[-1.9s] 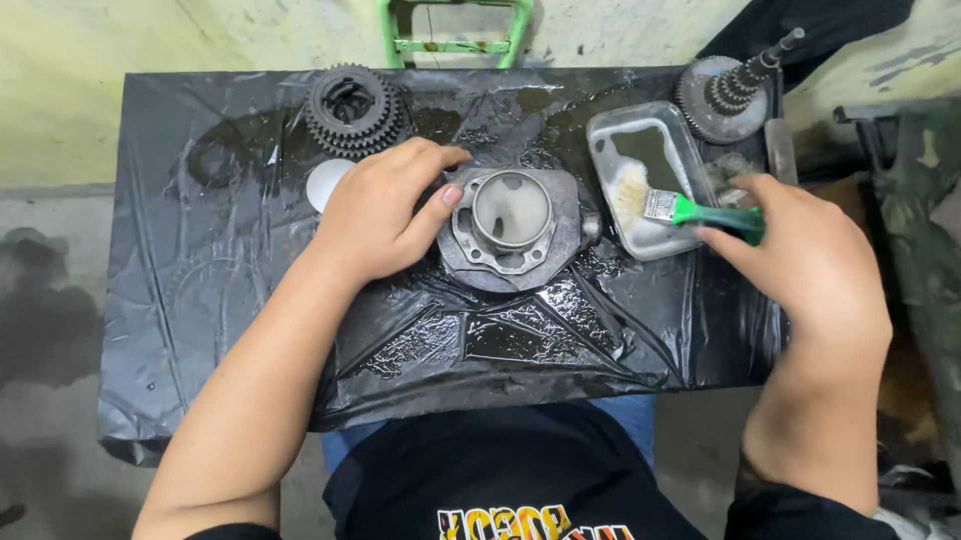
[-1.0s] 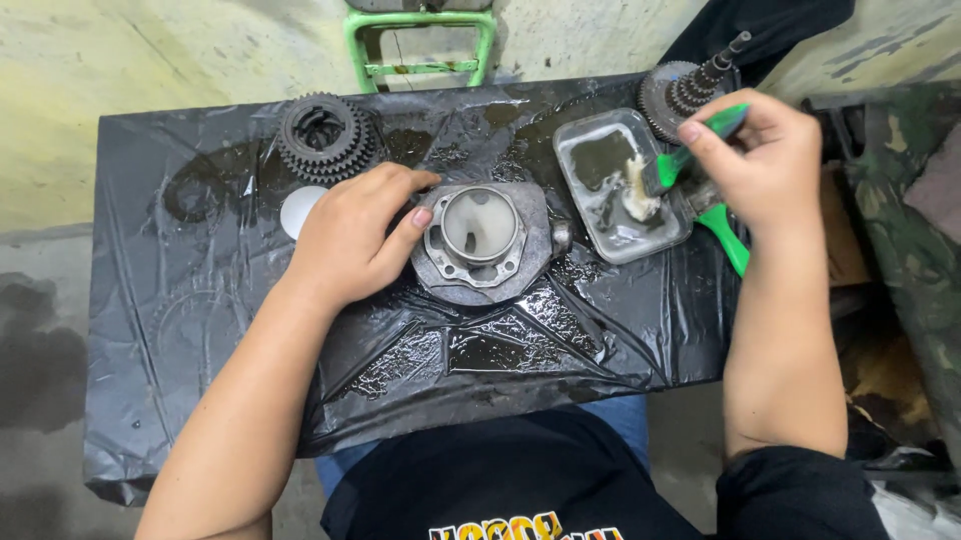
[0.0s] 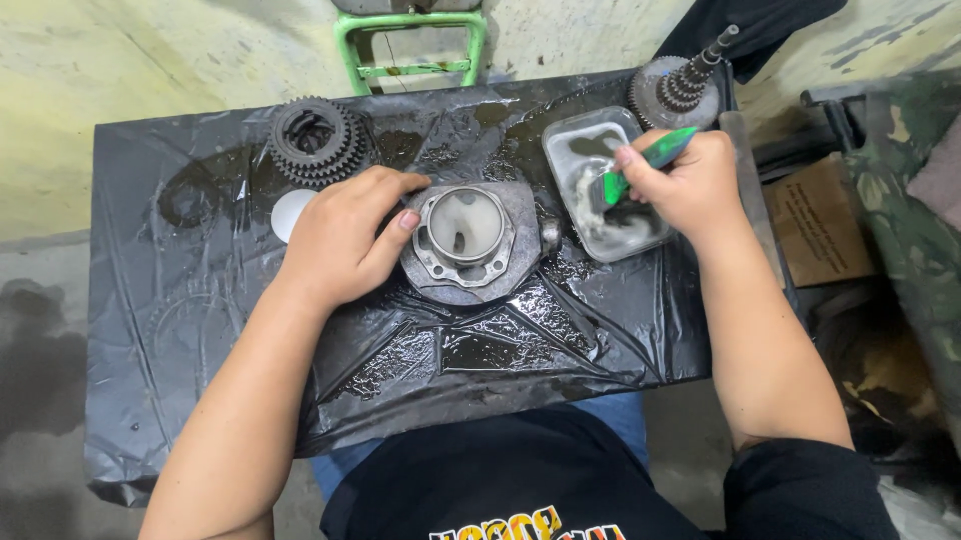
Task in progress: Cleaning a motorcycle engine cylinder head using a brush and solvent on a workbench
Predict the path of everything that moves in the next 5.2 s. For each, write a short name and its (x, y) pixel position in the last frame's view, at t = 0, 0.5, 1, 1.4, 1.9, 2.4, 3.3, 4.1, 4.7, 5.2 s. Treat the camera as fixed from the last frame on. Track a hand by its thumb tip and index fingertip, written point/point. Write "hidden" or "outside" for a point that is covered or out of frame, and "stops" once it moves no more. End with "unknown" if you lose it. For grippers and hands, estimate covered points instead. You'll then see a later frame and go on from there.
green-handled paintbrush with white foamy bristles: (631, 172) (669, 152) (707, 127) (713, 125) (707, 126) (701, 124) (694, 121) stops
left hand: (417, 213)/(427, 184) (412, 216)/(425, 171) stops
right hand: (622, 148)/(627, 172) (679, 113)/(660, 138) (761, 81)/(717, 118) (785, 74)/(721, 120) (786, 74)/(720, 127) (778, 74)/(708, 119) (765, 73)/(697, 116) (763, 74)/(696, 115) (757, 71)/(693, 112) (754, 75)/(691, 113)

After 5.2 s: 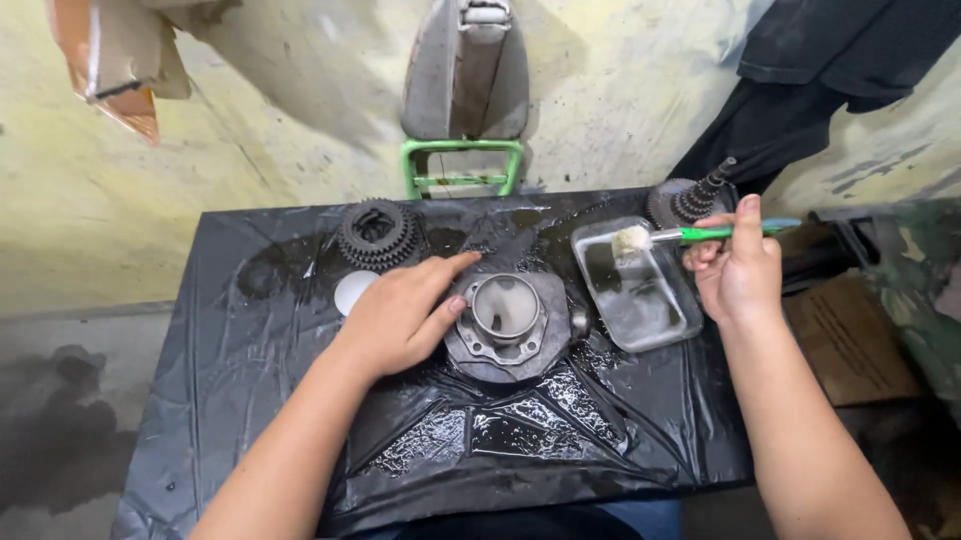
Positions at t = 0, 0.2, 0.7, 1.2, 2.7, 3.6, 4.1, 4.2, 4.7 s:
green-handled paintbrush with white foamy bristles: (701, 233) (701, 232) (704, 233) (709, 229) (703, 234) (701, 233) (643, 286) (630, 301) (617, 318)
left hand: (464, 301)/(475, 258) (464, 301)/(475, 257) (464, 299)/(477, 257) (464, 299)/(475, 256) (474, 320)/(479, 261) (478, 324)/(481, 261) (478, 332)/(480, 261) stops
right hand: (753, 198)/(702, 227) (754, 197)/(703, 226) (761, 199)/(703, 217) (766, 196)/(709, 213) (752, 199)/(700, 216) (753, 198)/(698, 217) (707, 280)/(639, 275) (662, 300)/(623, 293) (599, 296)/(591, 308)

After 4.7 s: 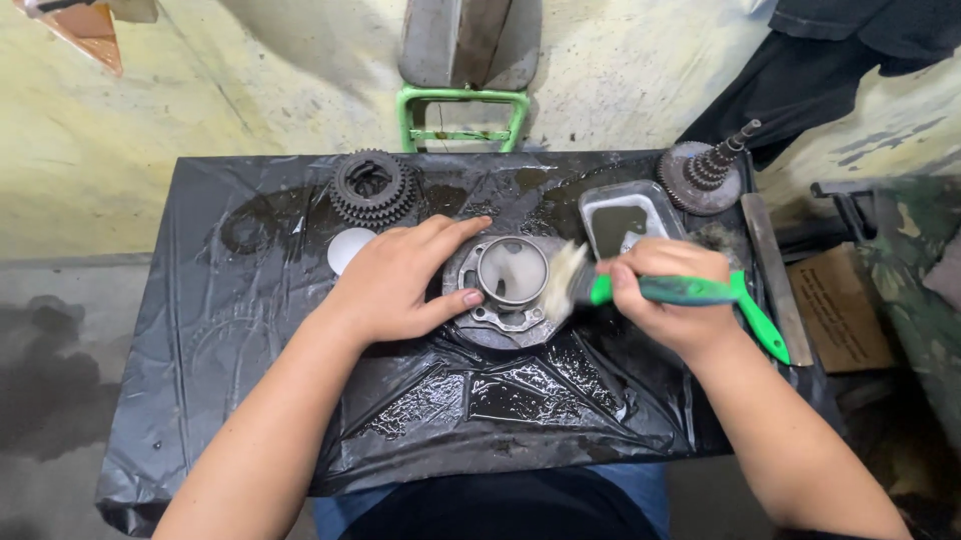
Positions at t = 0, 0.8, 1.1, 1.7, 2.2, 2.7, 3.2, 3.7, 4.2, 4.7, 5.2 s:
green-handled paintbrush with white foamy bristles: (631, 288) (614, 272) (617, 263) (628, 274) (613, 259) (622, 275) (612, 263) (624, 274) (614, 269) (584, 330) (591, 325)
left hand: (483, 298)/(485, 223) (484, 297)/(483, 223) (484, 297)/(483, 224) (485, 295)/(484, 222) (473, 282)/(482, 218) (470, 273)/(482, 217) (471, 273)/(483, 218) (474, 274)/(482, 220) (472, 274)/(483, 220) (466, 267)/(483, 218) (465, 270)/(479, 218)
right hand: (613, 264)/(602, 277) (589, 252)/(592, 284) (591, 238)/(589, 274) (593, 247)/(610, 283) (599, 231)/(620, 263) (602, 242)/(621, 287) (599, 233)/(623, 269) (604, 246)/(613, 288) (598, 235)/(621, 280) (555, 311)/(576, 334) (568, 296)/(597, 329)

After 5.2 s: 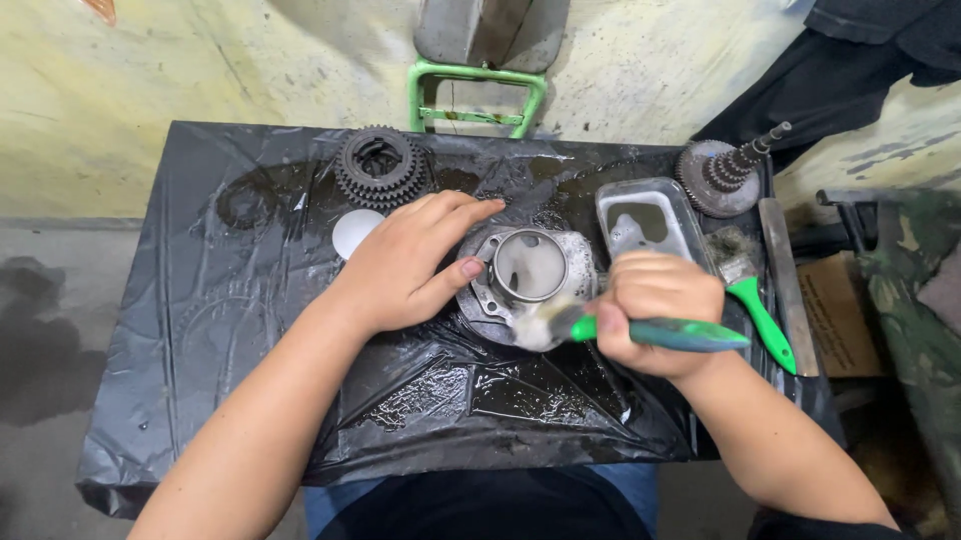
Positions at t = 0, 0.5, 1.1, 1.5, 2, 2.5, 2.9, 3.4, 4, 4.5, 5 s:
green-handled paintbrush with white foamy bristles: (613, 328) (639, 286) (645, 258) (651, 286) (634, 246) (539, 178) (464, 204) (495, 316) (516, 353) (610, 312) (647, 262)
left hand: (482, 263)/(497, 207) (484, 259)/(499, 205) (478, 259)/(498, 207) (478, 259)/(498, 205) (476, 258)/(498, 204) (415, 236)/(449, 152) (370, 218)/(405, 135) (353, 205)/(394, 125) (360, 207)/(399, 129) (357, 198)/(398, 127) (364, 200)/(402, 126)
right hand: (592, 297)/(617, 332) (621, 252)/(627, 298) (635, 225)/(637, 266) (624, 257)/(647, 300) (627, 212)/(631, 252) (525, 151)/(527, 188) (436, 184)/(478, 213) (454, 329)/(493, 340) (475, 353)/(520, 356) (583, 287)/(615, 318) (633, 231)/(624, 267)

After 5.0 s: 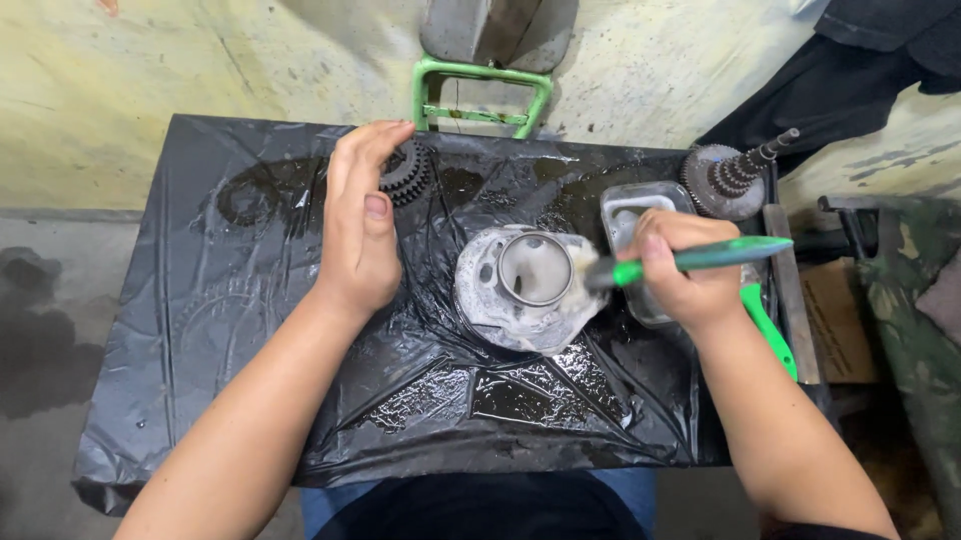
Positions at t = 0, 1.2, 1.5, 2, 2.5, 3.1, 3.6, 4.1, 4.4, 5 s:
green-handled paintbrush with white foamy bristles: (653, 267) (655, 262) (650, 272) (653, 271) (545, 170) (549, 164) (541, 160) (504, 194) (479, 293) (567, 377)
left hand: (372, 199)/(411, 125) (373, 197)/(413, 129) (384, 200)/(420, 128) (378, 197)/(419, 126) (380, 205)/(421, 134) stops
right hand: (640, 236)/(629, 271) (645, 232)/(632, 267) (630, 238)/(627, 279) (629, 232)/(624, 278) (531, 150)/(542, 185) (535, 140)/(543, 174) (528, 139)/(548, 176) (488, 184)/(499, 207) (446, 296)/(464, 307) (522, 374)/(560, 381)

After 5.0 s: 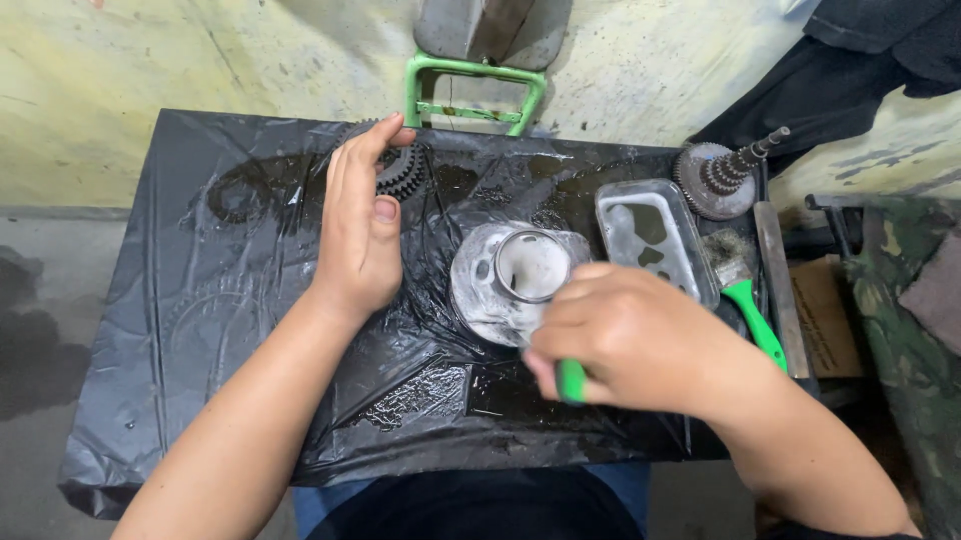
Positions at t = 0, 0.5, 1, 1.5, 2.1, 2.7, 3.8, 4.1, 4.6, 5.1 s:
green-handled paintbrush with white foamy bristles: (566, 372) (635, 261) (647, 230) (650, 257) (652, 261) (646, 270) (664, 221) (676, 227) (661, 215) (667, 249)
left hand: (383, 203)/(401, 116) (383, 201)/(405, 116) (388, 200)/(408, 121) (461, 216)/(464, 195) (463, 221)/(463, 217) stops
right hand: (521, 370)/(558, 376) (617, 231)/(646, 274) (638, 195)/(623, 227) (634, 224)/(619, 263) (635, 224)/(617, 268) (628, 237)/(624, 275) (682, 205)/(658, 204) (692, 193)/(666, 213) (680, 188)/(649, 206) (689, 236)/(660, 238)

